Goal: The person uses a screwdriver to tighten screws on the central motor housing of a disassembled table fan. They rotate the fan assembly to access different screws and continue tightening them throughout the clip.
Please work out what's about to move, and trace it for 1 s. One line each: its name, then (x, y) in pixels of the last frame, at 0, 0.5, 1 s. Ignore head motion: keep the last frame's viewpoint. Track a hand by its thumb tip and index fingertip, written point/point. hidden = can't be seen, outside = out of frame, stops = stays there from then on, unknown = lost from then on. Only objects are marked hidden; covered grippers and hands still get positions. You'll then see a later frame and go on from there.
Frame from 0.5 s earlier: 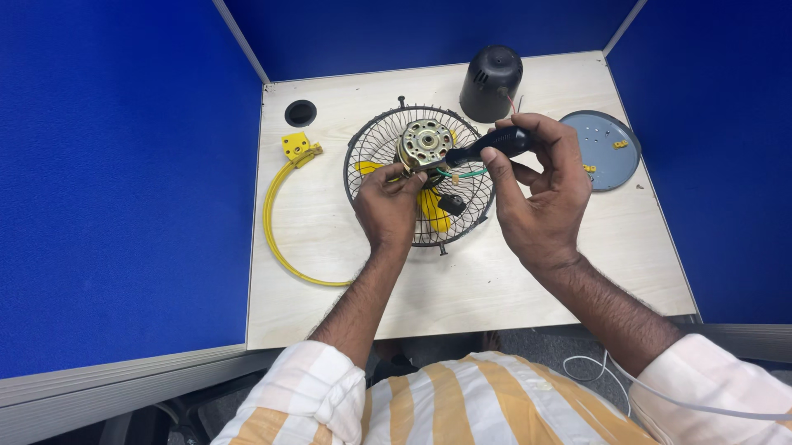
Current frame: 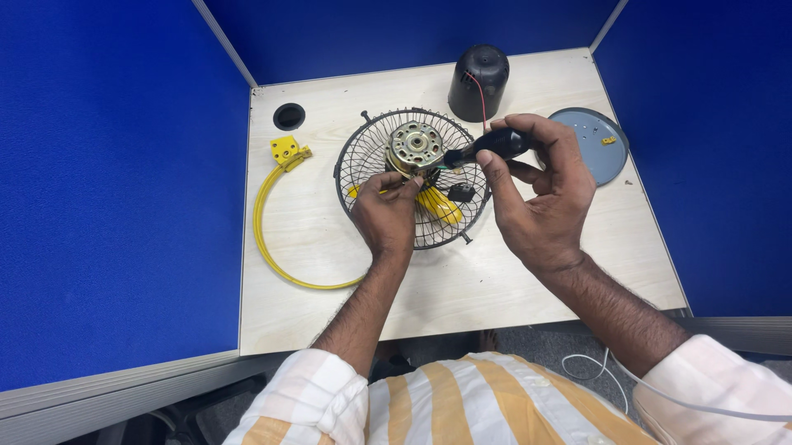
right hand: (488, 155)/(511, 120) (481, 159)/(502, 127) (479, 160)/(498, 130)

